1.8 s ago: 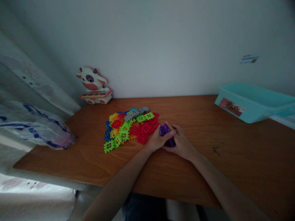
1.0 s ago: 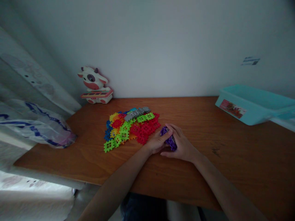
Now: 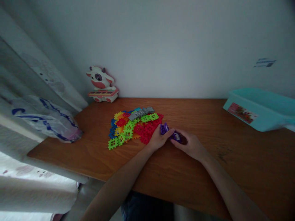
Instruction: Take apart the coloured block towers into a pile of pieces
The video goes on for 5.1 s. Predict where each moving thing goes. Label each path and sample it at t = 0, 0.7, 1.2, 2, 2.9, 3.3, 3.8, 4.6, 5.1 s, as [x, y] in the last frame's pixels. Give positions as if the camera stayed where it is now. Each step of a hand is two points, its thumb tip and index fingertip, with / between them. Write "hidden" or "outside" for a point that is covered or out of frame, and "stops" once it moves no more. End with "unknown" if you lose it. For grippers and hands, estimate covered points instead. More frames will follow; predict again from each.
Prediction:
purple block pieces: [171, 133] [177, 143] [177, 141] [169, 132] [129, 111] [127, 116] [122, 122] [119, 123] [119, 123]
left hand: [174, 129]/[169, 130] [179, 138]/[184, 144] [178, 132]/[181, 136] [173, 126]/[174, 127] [135, 111]/[130, 108] [133, 120]/[128, 111] [119, 127]/[113, 122] [113, 128]/[112, 124] [125, 143]/[127, 138]
right hand: [173, 140]/[171, 130] [178, 134]/[175, 131] [175, 143]/[173, 133] [176, 139]/[175, 124] [176, 136]/[175, 125] [175, 136]/[174, 126] [175, 136]/[174, 126] [179, 132]/[179, 127] [182, 142]/[184, 135]

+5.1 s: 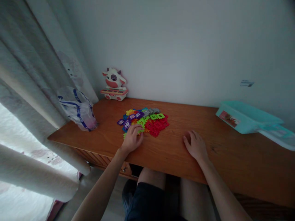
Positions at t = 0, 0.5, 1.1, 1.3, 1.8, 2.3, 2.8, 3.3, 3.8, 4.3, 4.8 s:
left hand: [141, 133]/[143, 129] [164, 140]/[167, 137] [161, 138]/[164, 135] [163, 140]/[166, 139] [163, 148]/[167, 147] [162, 153]/[166, 151] [162, 150]/[164, 147] [163, 152]/[165, 148] [162, 154]/[166, 150] stops
right hand: [184, 136]/[186, 132] [184, 138]/[188, 133] [186, 139]/[187, 135] [186, 143]/[186, 138] [187, 153]/[185, 145] [187, 157]/[186, 149] stops

